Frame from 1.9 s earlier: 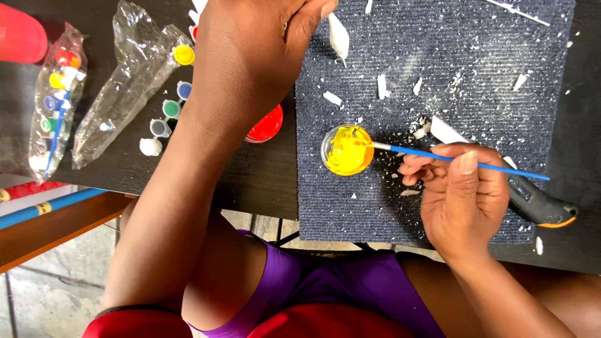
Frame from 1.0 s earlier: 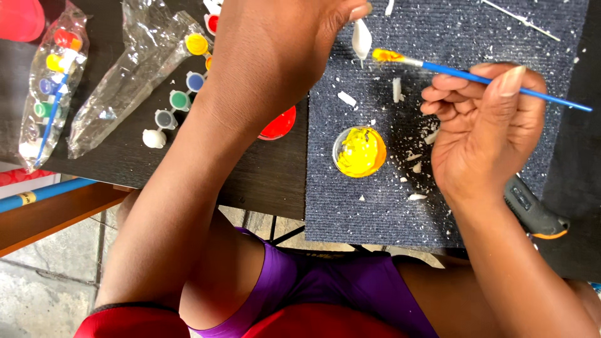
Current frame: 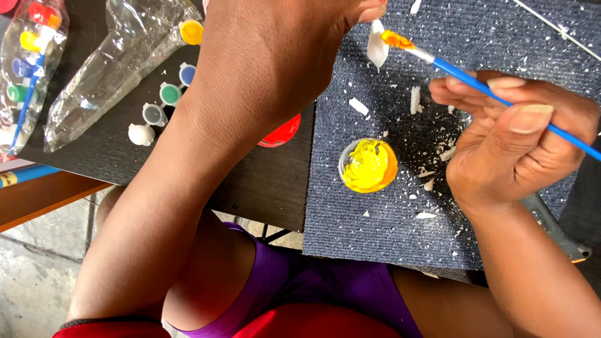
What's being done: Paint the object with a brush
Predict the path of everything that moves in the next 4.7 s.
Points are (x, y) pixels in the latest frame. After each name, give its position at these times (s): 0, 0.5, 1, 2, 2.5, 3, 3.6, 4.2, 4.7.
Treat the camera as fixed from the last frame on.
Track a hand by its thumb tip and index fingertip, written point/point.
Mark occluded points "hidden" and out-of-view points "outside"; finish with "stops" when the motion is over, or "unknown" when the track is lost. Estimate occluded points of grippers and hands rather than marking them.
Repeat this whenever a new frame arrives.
blue-handled paintbrush with yellow-stained bristles: (496, 94) (490, 94) (499, 102) (508, 100) (503, 99) (501, 100) (500, 96) stops
teardrop-shaped foam fishing float on a thin stem: (377, 45) (372, 44) (374, 45) (397, 45) (392, 47) (387, 44) (384, 47) (379, 46) (377, 45)
left hand: (299, 19)/(347, 31) outside/(345, 7) outside/(344, 22) outside/(382, 11) outside/(381, 21) outside/(371, 14) (355, 3)/(360, 25) outside/(370, 16) outside/(380, 6)
right hand: (533, 108)/(524, 93) (528, 109)/(522, 92) (526, 110)/(510, 94) (540, 108)/(503, 85) (533, 104)/(502, 82) (527, 100)/(497, 81) (529, 103)/(503, 80) (532, 102)/(507, 83) (533, 91)/(502, 76)

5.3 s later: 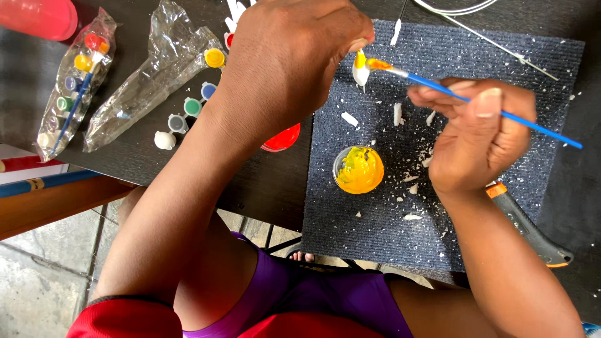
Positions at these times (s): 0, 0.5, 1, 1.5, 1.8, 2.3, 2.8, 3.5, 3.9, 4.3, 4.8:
blue-handled paintbrush with yellow-stained bristles: (471, 102) (461, 99) (465, 100) (462, 100) (461, 96) (457, 98) stops
left hand: (355, 32)/(362, 39) (339, 34)/(362, 39) (353, 33)/(356, 46) (333, 38)/(363, 39) (330, 37)/(363, 40) (332, 39)/(363, 46) (319, 45)/(366, 40) (326, 44)/(367, 42) (327, 45)/(366, 43) (335, 41)/(365, 45) (329, 42)/(361, 44)
right hand: (488, 98)/(467, 91) (478, 96)/(459, 88) (488, 100)/(469, 89) (481, 98)/(460, 89) (479, 97)/(460, 87) (473, 99)/(451, 90) (477, 103)/(456, 92) (471, 98)/(447, 92) (476, 98)/(450, 91) (480, 93)/(446, 90) (480, 93)/(446, 88)

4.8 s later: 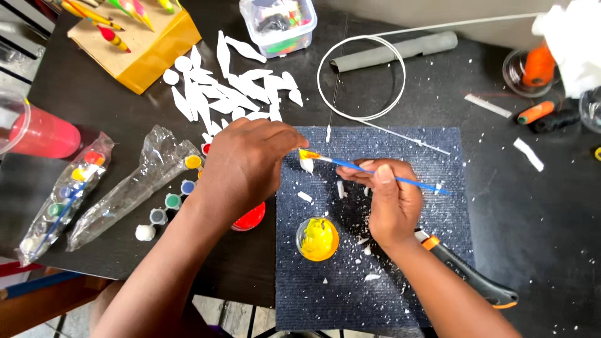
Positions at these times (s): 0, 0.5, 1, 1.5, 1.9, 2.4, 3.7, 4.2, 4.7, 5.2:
blue-handled paintbrush with yellow-stained bristles: (374, 173) (375, 173) (380, 173) (375, 172) (376, 172) (389, 171) (385, 189) (370, 198) stops
left hand: (279, 146)/(301, 146) (282, 144)/(299, 147) (287, 144)/(297, 144) (299, 143)/(295, 140) (304, 142)/(297, 140) (302, 134)/(295, 145) (310, 134)/(323, 135) (307, 134)/(313, 136) (305, 135)/(309, 138) (304, 133)/(303, 137)
right hand: (388, 171)/(368, 169) (392, 170)/(371, 170) (397, 168)/(378, 168) (392, 169)/(373, 168) (392, 167)/(374, 168) (409, 169)/(388, 170) (382, 190)/(382, 184) (369, 201)/(373, 195) (370, 195)/(360, 188) (368, 195)/(363, 193)

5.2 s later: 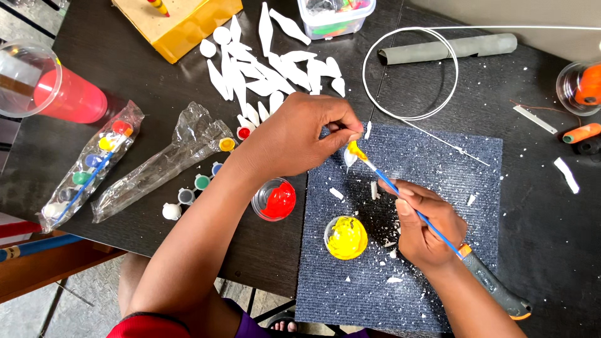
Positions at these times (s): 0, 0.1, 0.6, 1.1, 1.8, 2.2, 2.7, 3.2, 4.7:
blue-handled paintbrush with yellow-stained bristles: (405, 199) (407, 201) (405, 200) (413, 202) (416, 227) (417, 217) (414, 226) (419, 219) (404, 215)
left hand: (355, 132)/(355, 136) (354, 132)/(353, 136) (351, 134)/(353, 138) (356, 136)/(360, 141) (359, 140)/(365, 138) (358, 134)/(363, 131) (356, 138)/(364, 137) (363, 139)/(370, 138) (359, 132)/(363, 136)
right hand: (404, 201)/(399, 198) (409, 203)/(400, 200) (405, 200)/(397, 196) (415, 204)/(406, 202) (408, 221)/(408, 210) (405, 205)/(398, 198) (409, 225)/(409, 218) (417, 218)/(418, 213) (400, 210)/(391, 208)

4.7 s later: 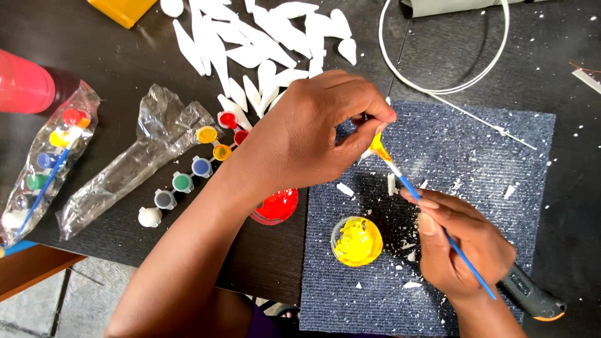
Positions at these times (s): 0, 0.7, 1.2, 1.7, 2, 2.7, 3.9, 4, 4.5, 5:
right hand: (426, 209)/(414, 204) (434, 220)/(427, 207) (427, 214)/(415, 205) (422, 210)/(414, 201) (423, 212)/(416, 204) (427, 218)/(423, 206) (434, 215)/(433, 208) (433, 215)/(431, 202) (436, 215)/(440, 208) (424, 206)/(415, 199)

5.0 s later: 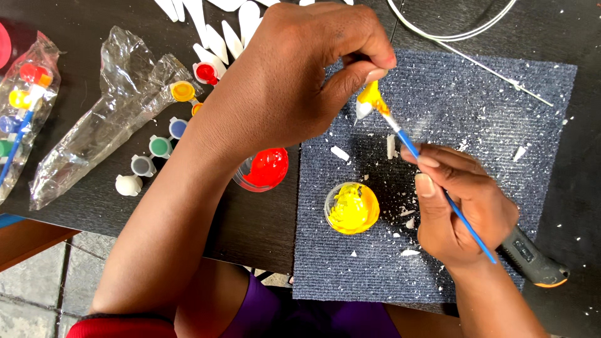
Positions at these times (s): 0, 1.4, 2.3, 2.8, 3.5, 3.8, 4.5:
blue-handled paintbrush with yellow-stained bristles: (429, 172) (434, 179) (430, 182) (438, 172) (436, 173) (430, 175) (539, 170)
teardrop-shaped foam fishing float on a thin stem: (367, 100) (367, 100) (365, 101) (363, 103) (364, 104) (363, 104) (438, 160)
left hand: (370, 68)/(378, 73) (365, 68)/(376, 74) (366, 67)/(377, 74) (363, 69)/(374, 78) (372, 71)/(375, 77) (375, 70)/(374, 77) (380, 168)/(378, 157)
right hand: (425, 171)/(415, 164) (434, 180)/(438, 175) (424, 178)/(424, 169) (435, 178)/(431, 166) (434, 183)/(428, 169) (428, 178)/(423, 169) (497, 192)/(523, 171)

